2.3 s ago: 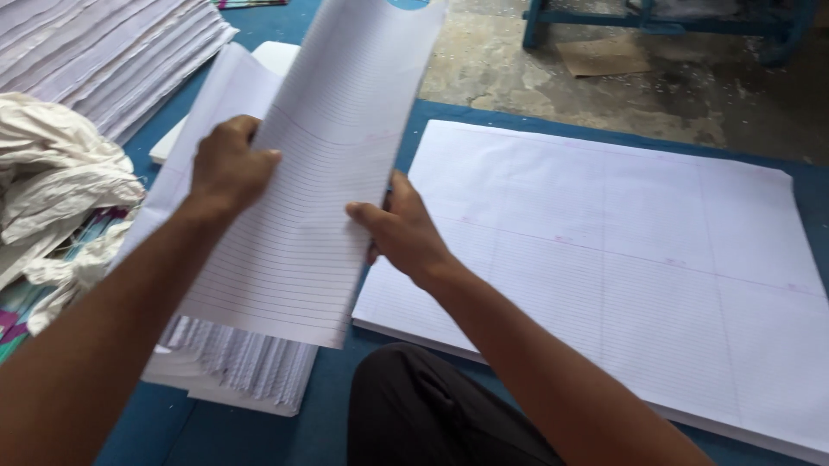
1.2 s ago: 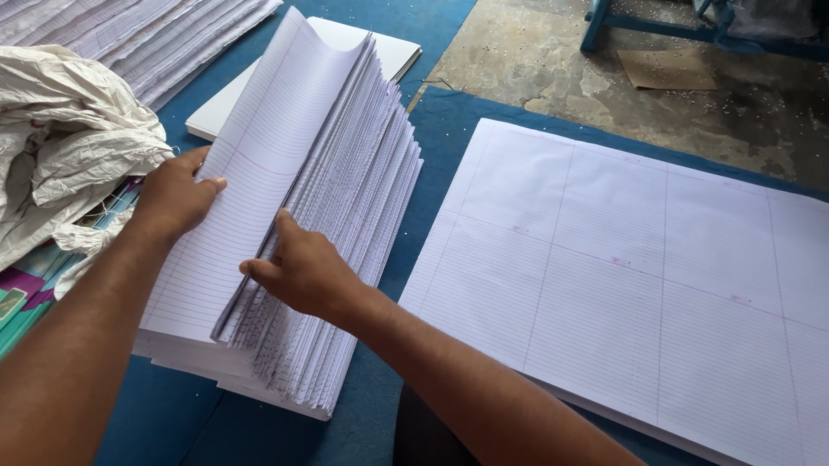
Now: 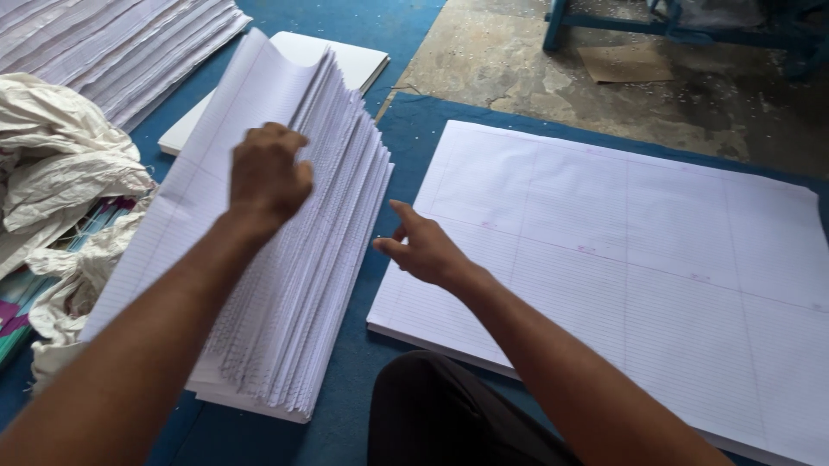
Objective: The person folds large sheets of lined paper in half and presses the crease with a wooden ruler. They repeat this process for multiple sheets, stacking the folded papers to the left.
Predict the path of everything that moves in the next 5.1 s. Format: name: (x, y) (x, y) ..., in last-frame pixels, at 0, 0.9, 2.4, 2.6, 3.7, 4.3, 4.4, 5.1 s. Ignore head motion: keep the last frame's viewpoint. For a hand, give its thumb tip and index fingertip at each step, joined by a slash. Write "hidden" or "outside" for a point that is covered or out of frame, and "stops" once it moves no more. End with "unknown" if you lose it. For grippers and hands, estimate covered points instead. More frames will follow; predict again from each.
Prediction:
bunch of large lined sheets: (626, 264) (626, 264) (596, 247) (599, 243) (632, 239) stops
left hand: (302, 166)/(302, 144) (554, 313)/(558, 305) (752, 366)/(756, 347) (782, 348)/(766, 329) (730, 252)/(723, 260) (741, 233)/(720, 244) (768, 242)/(723, 245) (775, 253)/(728, 244)
right hand: (378, 243)/(396, 204) (631, 326)/(629, 316) outside outside (809, 433)/outside (810, 431)/outside (810, 432)/outside (807, 432)/outside

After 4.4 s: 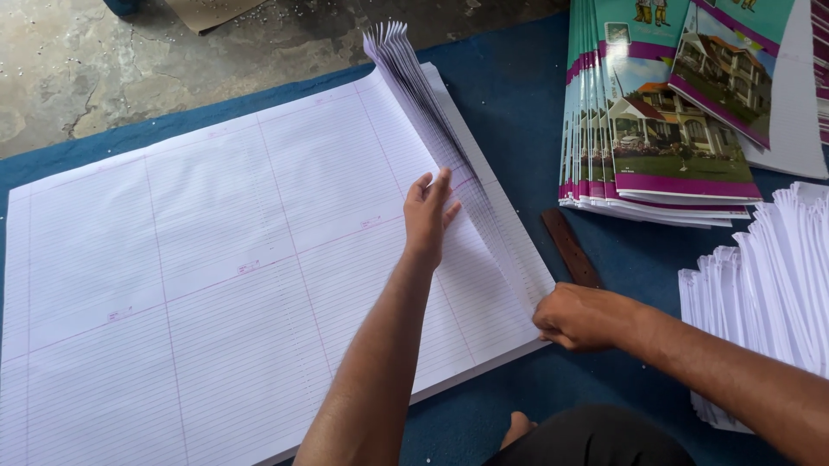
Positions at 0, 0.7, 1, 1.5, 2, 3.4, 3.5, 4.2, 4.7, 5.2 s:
left hand: (444, 171)/(430, 179) (456, 179)/(431, 176) (461, 199)/(408, 162) (464, 183)/(453, 178) (459, 187)/(454, 180) (454, 190)/(459, 198) (454, 190)/(458, 199) (449, 186)/(411, 165) (454, 193)/(436, 179) (484, 191)/(476, 219)
right hand: (541, 340)/(564, 342) (540, 340)/(561, 343) (538, 338)/(557, 341) (538, 338)/(557, 340) (537, 337)/(556, 339) (537, 340)/(556, 331) (538, 335)/(580, 325) (493, 191)/(497, 200) (521, 227)/(527, 235) (482, 212)/(493, 225)

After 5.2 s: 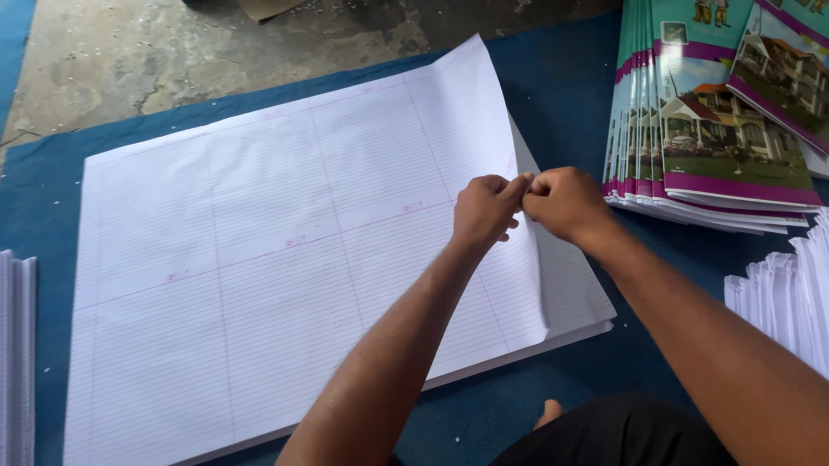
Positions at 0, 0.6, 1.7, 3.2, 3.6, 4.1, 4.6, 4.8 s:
bunch of large lined sheets: (339, 233) (332, 239) (251, 256) (232, 264) (238, 261) (241, 256) (233, 262) (222, 263)
left hand: (528, 177)/(517, 206) (381, 216)/(378, 228) (134, 310)/(125, 314) (102, 327)/(96, 329) (104, 325)/(101, 327) (191, 286)/(202, 281) (294, 290)/(276, 248) (290, 293)/(276, 241)
right hand: (525, 199)/(535, 211) (405, 248)/(419, 248) (325, 279)/(342, 217) (305, 258)/(322, 216) (313, 264)/(318, 221) (309, 265)/(309, 241) (301, 269)/(302, 243) (319, 270)/(318, 233)

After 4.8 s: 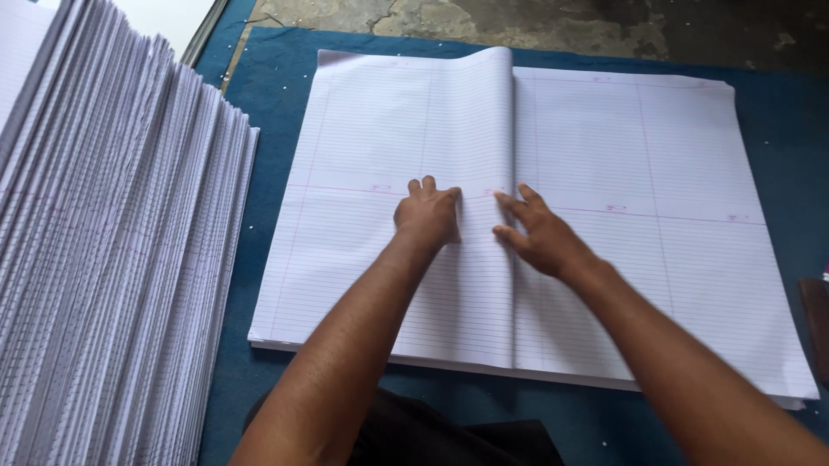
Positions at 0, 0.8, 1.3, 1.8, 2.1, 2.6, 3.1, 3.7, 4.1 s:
dark wooden ruler: (817, 330) (817, 330) outside outside (621, 217) (519, 241) (535, 179) (528, 90) (522, 66)
left hand: (458, 243)/(457, 192) (453, 252)/(457, 198) (455, 253)/(457, 200) (454, 248)/(457, 194) (455, 247)/(457, 190) (454, 248)/(456, 188) (456, 247)/(460, 189) (444, 236)/(462, 189) (439, 230)/(460, 188)
right hand: (497, 231)/(500, 198) (795, 303)/(808, 276) (793, 344)/outside (726, 243)/(720, 217) (584, 218)/(565, 187) (512, 253)/(494, 229) (523, 204)/(518, 175) (523, 121)/(529, 95) (521, 98)/(533, 74)

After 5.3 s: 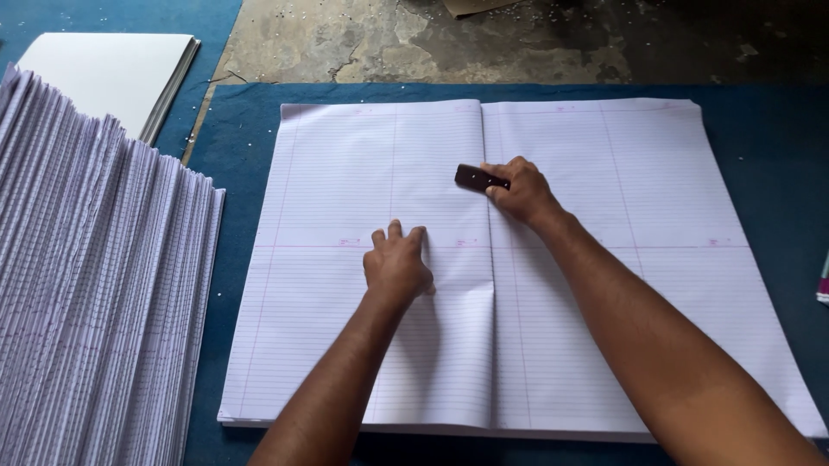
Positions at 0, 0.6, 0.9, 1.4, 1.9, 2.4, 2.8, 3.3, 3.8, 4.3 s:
bunch of large lined sheets: (378, 247) (374, 247) (371, 246) (372, 249) (375, 250) (370, 248) (371, 247) (374, 244) (381, 243) (417, 246)
dark wooden ruler: (490, 183) (490, 260) (492, 306) (509, 391) (527, 403) (709, 279) (723, 293) (733, 307) stops
left hand: (429, 291)/(420, 227) (431, 288)/(408, 265) (430, 286)/(409, 263) (429, 287)/(408, 263) (429, 287)/(406, 263) (428, 288)/(403, 260) (430, 286)/(403, 254) (431, 288)/(400, 261) (368, 267)/(355, 256) (340, 279)/(313, 270)
right hand: (489, 192)/(483, 166) (487, 264)/(475, 237) (493, 308)/(474, 282) (510, 384)/(485, 364) (528, 393)/(499, 373) (686, 274)/(701, 252) (698, 292)/(726, 275) (521, 255)/(548, 236) (476, 248)/(491, 254) (515, 243)/(519, 259)

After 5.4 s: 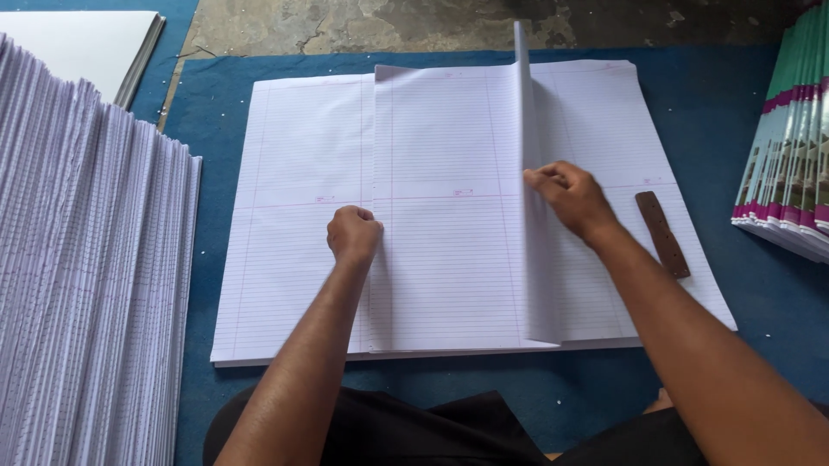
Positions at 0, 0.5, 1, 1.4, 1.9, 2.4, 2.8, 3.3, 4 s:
bunch of large lined sheets: (473, 197) (453, 199) (441, 196) (436, 197) (436, 198) (435, 198) (434, 194) (434, 194) (428, 199)
dark wooden ruler: (662, 234) (662, 234) (662, 234) (662, 234) (662, 234) (662, 234) (662, 234) (655, 232) (646, 229)
left hand: (376, 227)/(373, 224) (376, 227)/(373, 222) (385, 221)/(376, 220) (385, 226)/(378, 222) (383, 227)/(378, 221) (383, 224)/(378, 221) (378, 218)/(386, 202) (403, 224)/(398, 219) (424, 252)/(417, 193)
right hand: (529, 177)/(535, 181) (490, 218)/(515, 176) (460, 210)/(485, 175) (447, 212)/(467, 179) (445, 215)/(463, 182) (440, 223)/(462, 186) (448, 208)/(462, 177) (603, 198)/(610, 177) (638, 232)/(649, 228)

